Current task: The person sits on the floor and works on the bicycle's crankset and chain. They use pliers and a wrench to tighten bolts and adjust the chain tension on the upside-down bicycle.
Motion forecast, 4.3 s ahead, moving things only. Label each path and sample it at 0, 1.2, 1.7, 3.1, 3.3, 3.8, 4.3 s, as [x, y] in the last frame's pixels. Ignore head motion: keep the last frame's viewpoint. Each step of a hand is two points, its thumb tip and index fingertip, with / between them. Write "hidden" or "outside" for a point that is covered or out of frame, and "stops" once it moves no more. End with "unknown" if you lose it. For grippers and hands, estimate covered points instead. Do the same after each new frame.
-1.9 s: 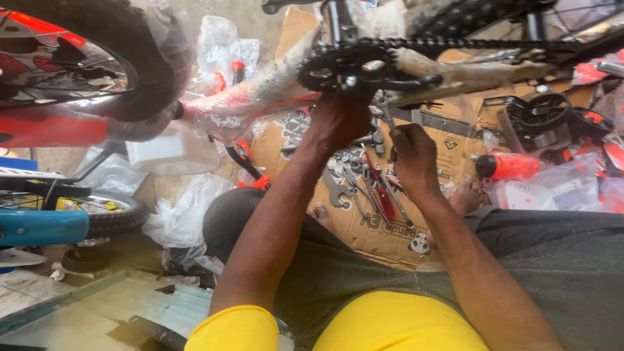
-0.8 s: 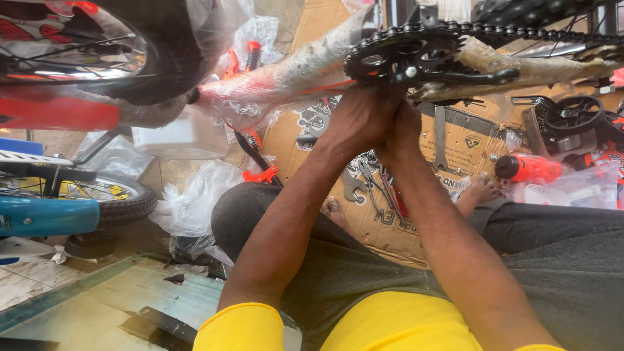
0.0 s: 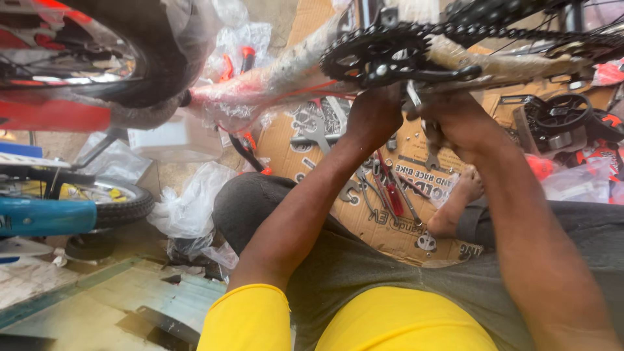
small silver wrench: [414, 98] [398, 151] [387, 154] [381, 145] [383, 130] hidden hidden
left hand: [399, 102]/[402, 90] [386, 73]/[384, 73] [384, 76]/[385, 75] [361, 83]/[370, 69] [356, 96]/[369, 82] [374, 105]/[378, 91] [409, 94]/[405, 89]
right hand: [419, 108]/[415, 117] [394, 164]/[388, 170] [383, 168]/[379, 174] [380, 150]/[375, 155] [385, 138]/[381, 141] [430, 108]/[426, 88] [426, 129]/[420, 124]

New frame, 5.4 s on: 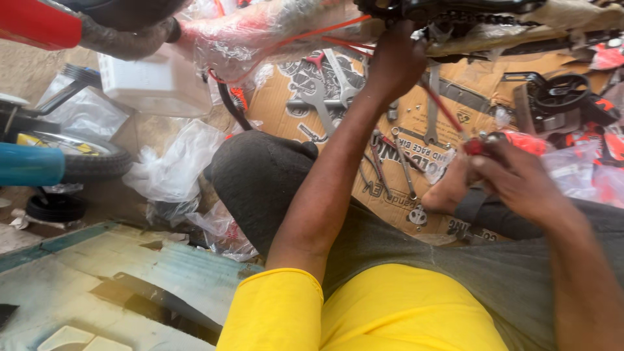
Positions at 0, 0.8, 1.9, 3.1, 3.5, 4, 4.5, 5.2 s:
red-handled screwdriver: [470, 144] [483, 69] [456, 51] [450, 54] [444, 53] [441, 53] [439, 51] [406, 155]
left hand: [425, 38]/[418, 29] [411, 50]/[411, 15] [384, 71]/[390, 42] [374, 64]/[376, 52] [371, 79]/[377, 63] [368, 67]/[375, 31] [362, 50]/[391, 27] [369, 45]/[401, 19]
right hand: [476, 158]/[471, 153] [492, 84]/[508, 76] [483, 91]/[488, 73] [483, 82]/[479, 73] [477, 86]/[479, 79] [476, 86]/[479, 79] [465, 83]/[470, 77] [408, 150]/[414, 166]

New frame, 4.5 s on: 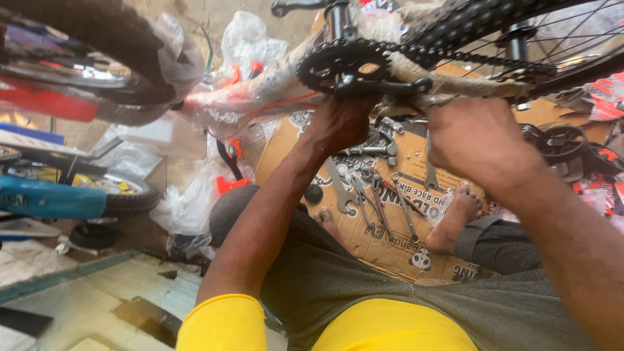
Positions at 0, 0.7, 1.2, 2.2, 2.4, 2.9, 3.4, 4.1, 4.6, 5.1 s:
small silver wrench: hidden hidden [385, 153] [372, 146] [378, 145] [382, 138] [388, 121] [394, 121] [384, 129] [393, 123]
red-handled screwdriver: [421, 112] [407, 198] [387, 215] stops
left hand: [357, 109]/[382, 90] [364, 104]/[391, 84] [358, 115]/[389, 94] [358, 118]/[392, 92] [364, 115]/[394, 91] [368, 115]/[397, 94] [373, 116]/[398, 94] [371, 116]/[398, 95] [370, 117]/[397, 100] [372, 118]/[393, 101]
right hand: [446, 140]/[451, 134] [409, 193]/[416, 208] [386, 166]/[378, 168] [373, 155]/[368, 155] [380, 154]/[375, 153] [383, 153]/[381, 154] [386, 126]/[387, 135] [397, 130]/[397, 137] [387, 136]/[387, 145] [396, 133]/[393, 140]

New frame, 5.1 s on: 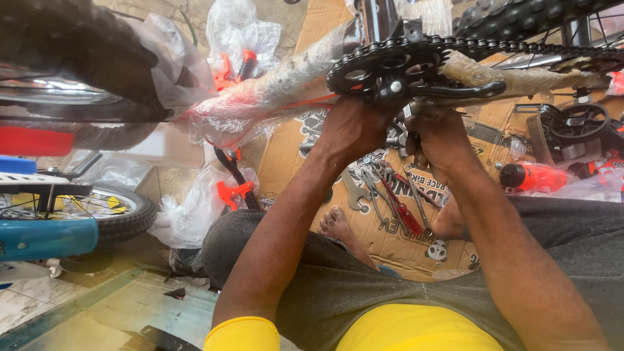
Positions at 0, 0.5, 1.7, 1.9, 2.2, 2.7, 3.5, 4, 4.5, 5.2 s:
right hand: [412, 125]/[409, 132] [406, 127]/[404, 138] [399, 129]/[393, 137] [386, 122]/[383, 124] [372, 127]/[375, 139] [364, 123]/[359, 130] [397, 126]/[398, 137] [371, 120]/[368, 137] [366, 109]/[358, 114] [369, 131]/[366, 133]

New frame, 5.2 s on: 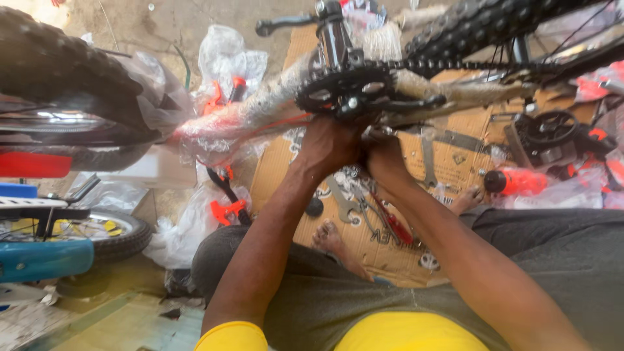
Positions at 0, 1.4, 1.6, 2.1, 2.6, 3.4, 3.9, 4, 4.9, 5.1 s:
left hand: [362, 135]/[379, 106] [359, 125]/[388, 97] [360, 134]/[384, 105] [358, 128]/[386, 102] [361, 132]/[384, 106] [360, 132]/[382, 105] [357, 126]/[384, 103] [363, 131]/[384, 104] [364, 134]/[387, 106] [359, 121]/[392, 100]
right hand: [354, 146]/[351, 148] [387, 134]/[389, 132] [377, 131]/[374, 125] [386, 129]/[380, 135] [379, 133]/[380, 138] [366, 129]/[367, 136] [388, 130]/[385, 137] [375, 128]/[369, 133] [352, 136]/[351, 142] [389, 129]/[391, 135]

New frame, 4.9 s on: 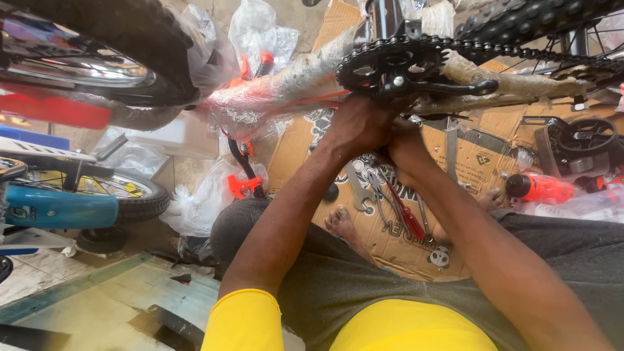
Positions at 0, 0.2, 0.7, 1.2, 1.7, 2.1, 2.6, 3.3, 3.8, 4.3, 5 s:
small silver wrench: [412, 113] [413, 114] [416, 112] [410, 117] [415, 113] [405, 119] hidden hidden hidden [408, 114] [398, 113]
left hand: [390, 123]/[419, 96] [388, 108]/[426, 89] [391, 113]/[426, 86] [389, 113]/[421, 94] [388, 112]/[423, 90] [391, 117]/[423, 92] [392, 111]/[418, 93] [388, 120]/[412, 96] [390, 119]/[413, 96] [389, 120]/[416, 91] [378, 98]/[401, 82]
right hand: [377, 124]/[375, 130] [417, 120]/[418, 126] [420, 121]/[419, 124] [410, 124]/[410, 133] [412, 121]/[410, 128] [399, 129]/[395, 138] [358, 120]/[354, 114] [370, 126]/[364, 129] [373, 115]/[367, 114] [400, 122]/[397, 128] [403, 121]/[398, 128]

